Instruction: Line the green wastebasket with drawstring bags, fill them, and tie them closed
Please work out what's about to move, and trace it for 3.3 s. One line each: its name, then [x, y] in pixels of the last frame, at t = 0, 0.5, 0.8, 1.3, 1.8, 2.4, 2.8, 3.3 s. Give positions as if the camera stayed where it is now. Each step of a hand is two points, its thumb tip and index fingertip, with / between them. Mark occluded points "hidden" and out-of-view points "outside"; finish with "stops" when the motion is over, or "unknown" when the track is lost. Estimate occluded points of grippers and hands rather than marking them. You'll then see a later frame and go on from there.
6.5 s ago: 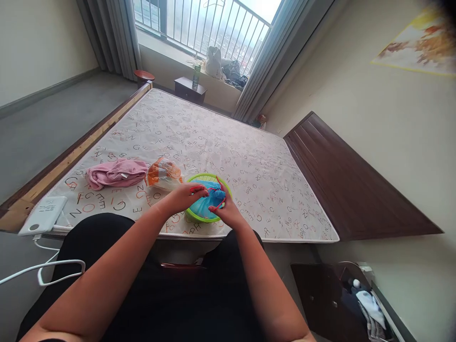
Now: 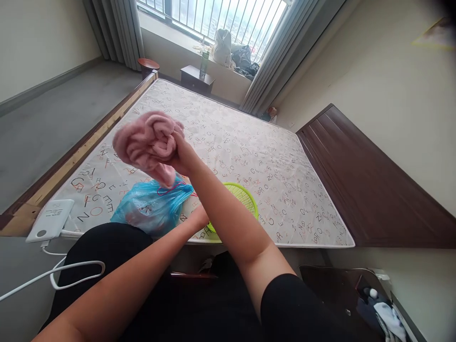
blue drawstring bag: [151, 207] [150, 206] [149, 206] [154, 214] [177, 222] [200, 226] [196, 229] [195, 224]
pink towel: [148, 144] [133, 175] stops

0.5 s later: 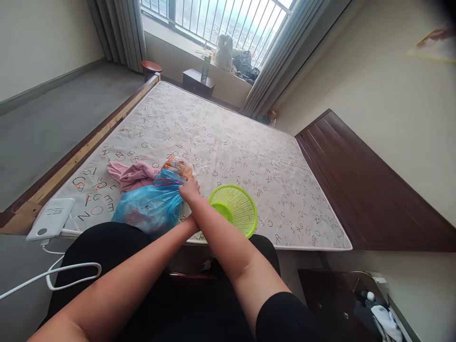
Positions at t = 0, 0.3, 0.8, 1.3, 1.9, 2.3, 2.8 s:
blue drawstring bag: [151, 206] [150, 206] [156, 213] [179, 221] [201, 225] [197, 229] [196, 223]

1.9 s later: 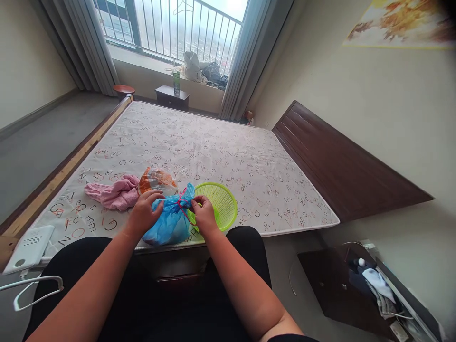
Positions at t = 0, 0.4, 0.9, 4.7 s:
left hand: [164, 202]/[166, 200] [174, 206]/[175, 206] [186, 218]/[187, 217] unknown
right hand: [191, 200]/[193, 201] [191, 199]/[195, 201] [195, 198]/[196, 198] [189, 233]/[186, 217]

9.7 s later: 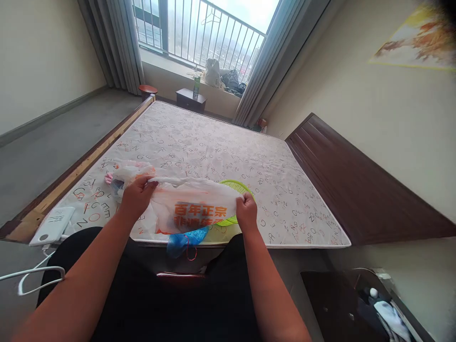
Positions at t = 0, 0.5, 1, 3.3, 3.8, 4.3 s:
white bag with orange print: [194, 205] [186, 219] [180, 213] [163, 212] hidden hidden
crumpled black plastic bag: hidden hidden hidden [195, 231] [222, 214] [181, 246]
left hand: [160, 184]/[161, 183] [160, 184]/[163, 187] [158, 184]/[162, 186] [149, 180]/[149, 187] unknown
right hand: [237, 199]/[237, 201] [221, 194]/[217, 194] [200, 208]/[191, 206] [202, 231]/[199, 225] [228, 216]/[228, 206] [187, 251]/[180, 243]

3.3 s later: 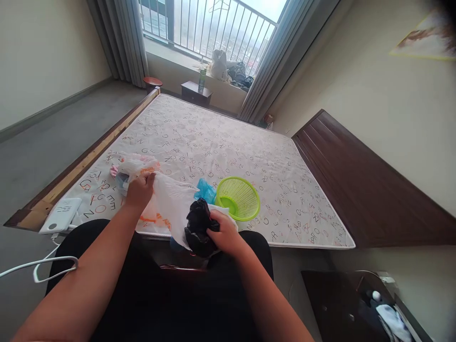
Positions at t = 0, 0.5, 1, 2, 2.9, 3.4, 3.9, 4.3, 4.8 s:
white bag with orange print: [167, 207] hidden hidden [169, 211] [171, 209] [168, 208] [178, 210] [192, 215] [182, 207]
crumpled black plastic bag: [200, 228] [227, 212] [185, 241] [185, 171] stops
right hand: [207, 228]/[204, 222] [233, 214]/[233, 203] [191, 247]/[184, 238] [194, 184]/[194, 187] [243, 218]/[240, 221] [200, 240]/[203, 235] [188, 240]/[194, 220] [214, 214]/[215, 216] [214, 212]/[211, 210]

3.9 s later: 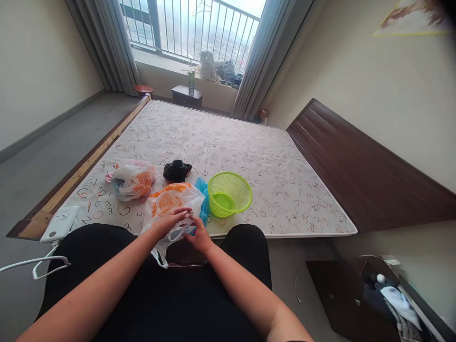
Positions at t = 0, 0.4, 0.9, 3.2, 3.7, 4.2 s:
white bag with orange print: [171, 209] [184, 211] [171, 204] [238, 194] [231, 198] [229, 196]
left hand: [188, 212]/[191, 209] [189, 229]/[185, 203] [143, 199]/[135, 192] [230, 206]/[233, 205] [211, 212]/[215, 192] unknown
right hand: [182, 237]/[188, 217] [204, 208]/[206, 211] [200, 206]/[198, 204] [242, 195]/[239, 196] [243, 219]/[243, 201] [240, 218]/[240, 204]

